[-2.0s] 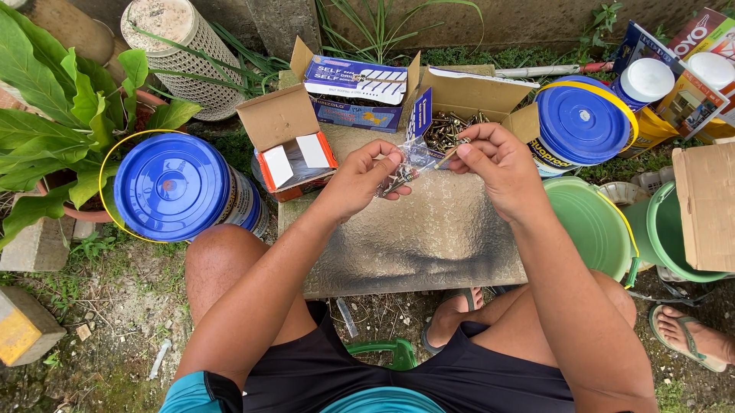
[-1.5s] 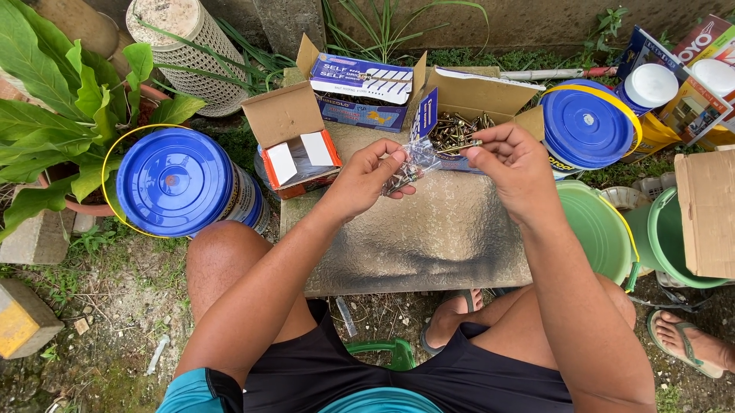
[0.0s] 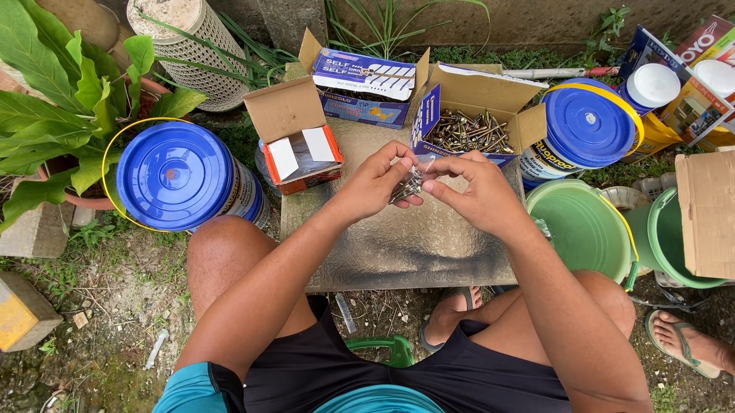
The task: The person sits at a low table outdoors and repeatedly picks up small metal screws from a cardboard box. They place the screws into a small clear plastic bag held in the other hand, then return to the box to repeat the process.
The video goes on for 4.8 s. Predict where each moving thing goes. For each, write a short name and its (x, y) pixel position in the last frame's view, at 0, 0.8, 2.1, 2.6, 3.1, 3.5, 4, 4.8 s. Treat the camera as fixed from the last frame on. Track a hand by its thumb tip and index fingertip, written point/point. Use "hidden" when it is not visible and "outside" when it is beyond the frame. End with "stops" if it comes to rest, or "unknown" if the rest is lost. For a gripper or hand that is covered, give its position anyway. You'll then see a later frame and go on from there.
clear plastic bag of screws: (409, 186) (413, 174) (407, 166) (411, 169) (409, 181) (406, 181) (415, 173) (417, 171)
brass-colored screw: hidden hidden (451, 149) (449, 156) (423, 169) hidden hidden hidden
left hand: (409, 160)/(418, 162) (415, 166)/(418, 165) (402, 150)/(414, 153) (406, 155)/(422, 157) (410, 160)/(426, 167) (408, 158)/(426, 163) (410, 154)/(431, 148) (412, 155)/(430, 160)
right hand: (427, 186)/(426, 174) (449, 159)/(446, 158) (467, 149)/(465, 138) (466, 155)/(462, 146) (434, 165)/(431, 158) (430, 172)/(421, 162) (440, 175)/(442, 164) (433, 169)/(433, 162)

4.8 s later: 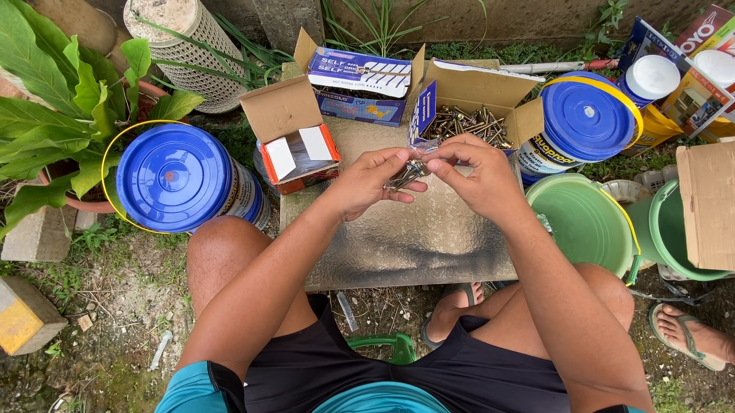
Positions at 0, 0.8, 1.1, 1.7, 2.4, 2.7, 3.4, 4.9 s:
clear plastic bag of screws: (412, 168) (413, 164) (409, 162) (401, 161) (397, 161) (400, 161) (410, 169) (414, 175)
brass-colored screw: hidden hidden hidden hidden (463, 132) (468, 119) (426, 163) hidden
left hand: (407, 152)/(426, 156) (409, 167)/(419, 153) (403, 153)/(415, 148) (391, 142)/(407, 144) (383, 134)/(405, 144) (385, 135)/(409, 143) (401, 150)/(419, 153) (410, 153)/(429, 153)
right hand: (429, 165)/(429, 158) (486, 127)/(484, 122) (463, 134)/(462, 129) (458, 141)/(462, 138) (465, 136)/(471, 140) (473, 124)/(474, 115) (440, 163)/(441, 153) (433, 163)/(431, 162)

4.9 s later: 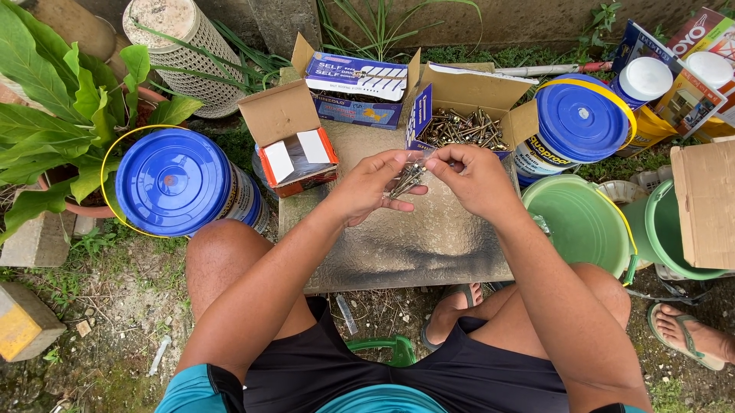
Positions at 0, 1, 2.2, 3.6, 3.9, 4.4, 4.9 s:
clear plastic bag of screws: (409, 176) (410, 177) (418, 171) (415, 181) (416, 175) (432, 152) (596, 191)
left hand: (404, 154)/(424, 154) (413, 170)/(414, 154) (411, 166)/(407, 143) (403, 166)/(404, 160) (396, 166)/(402, 159) (406, 150)/(415, 152) (403, 148)/(408, 148)
right hand: (428, 163)/(426, 163) (420, 169)/(422, 153) (433, 154)/(436, 144) (431, 164)/(422, 156) (430, 183)/(419, 156) (450, 158)/(444, 148) (608, 195)/(605, 191)

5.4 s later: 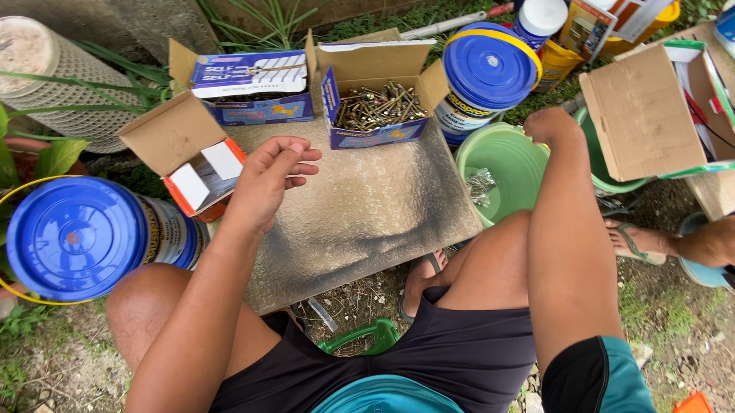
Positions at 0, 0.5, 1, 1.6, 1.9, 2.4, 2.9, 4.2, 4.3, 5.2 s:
small clear plastic bag: hidden hidden hidden (200, 170) (220, 140) (315, 170) (318, 173) (334, 183) (335, 183) (323, 197)
brass-colored screw: hidden hidden hidden (383, 114) (374, 114) hidden hidden (344, 174) (344, 177) (328, 182)
left hand: (299, 146)/(306, 144) (264, 148)/(264, 140) (200, 184)/(204, 190) (191, 169)/(192, 172) (207, 141)/(203, 139) (301, 162)/(299, 151) (307, 153)/(311, 150) (340, 183)/(338, 176) (338, 181)/(337, 176) (328, 164)/(330, 167)
right hand: (527, 120)/(526, 130) (364, 135)/(365, 121) (357, 134)/(370, 125) (382, 118)/(375, 113) (373, 117)/(366, 110) (329, 182)/(328, 176) (345, 174)/(338, 157) (347, 180)/(349, 165) (345, 181)/(347, 171) (339, 179)/(333, 169)

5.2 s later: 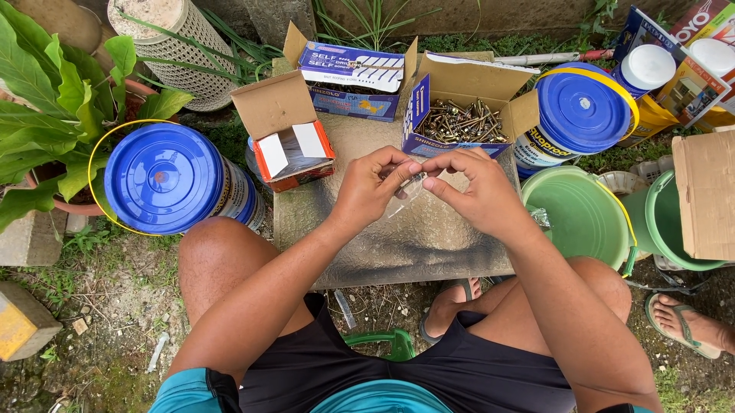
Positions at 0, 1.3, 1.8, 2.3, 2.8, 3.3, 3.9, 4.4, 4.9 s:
small clear plastic bag: (405, 193) hidden (411, 194) (416, 170) (402, 168) (401, 172) (402, 174) (402, 173) (407, 180)
brass-colored screw: (413, 180) hidden (407, 200) hidden hidden hidden hidden hidden hidden
brass-colored screw: hidden hidden hidden hidden hidden hidden hidden (476, 122) (464, 158)
left hand: (419, 163)/(418, 167) (426, 186)/(429, 178) (417, 185)/(421, 181) (412, 165)/(417, 168) (404, 156)/(408, 160) (406, 159)/(409, 165) (406, 159)/(410, 164) (404, 159)/(409, 163) (411, 166)/(415, 168)
right hand: (425, 179)/(422, 168) (415, 207)/(418, 198) (422, 197)/(426, 192) (452, 162)/(441, 152) (472, 132)/(478, 133) (454, 134)/(468, 140) (455, 133)/(467, 141) (487, 126)/(492, 121) (481, 156)/(484, 148)

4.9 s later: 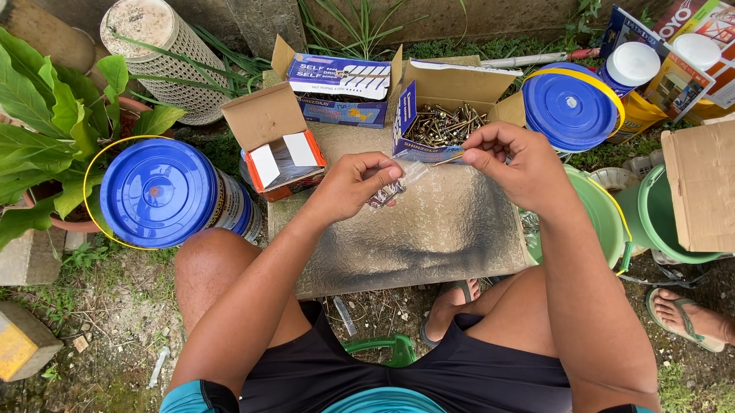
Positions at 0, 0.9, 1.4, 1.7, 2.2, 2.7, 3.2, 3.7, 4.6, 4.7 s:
small clear plastic bag: (394, 184) (392, 188) (394, 192) (393, 193) (394, 191) (393, 193) (402, 189) (406, 173) stops
brass-colored screw: (448, 159) (401, 181) hidden hidden hidden hidden hidden hidden hidden hidden
left hand: (397, 170)/(402, 171) (398, 170)/(402, 176) (400, 175)/(401, 183) (400, 174)/(400, 183) (400, 173)/(402, 182) (398, 173)/(401, 178) (399, 173)/(406, 173) (404, 193)/(404, 182) stops
right hand: (464, 157)/(466, 149) (413, 182)/(413, 173) (406, 187)/(408, 184) (402, 193)/(406, 187) (405, 197)/(408, 191) (409, 191)/(408, 190) (405, 194)/(412, 187) (413, 178)/(416, 171) (418, 175)/(416, 171) (418, 170)/(416, 165)

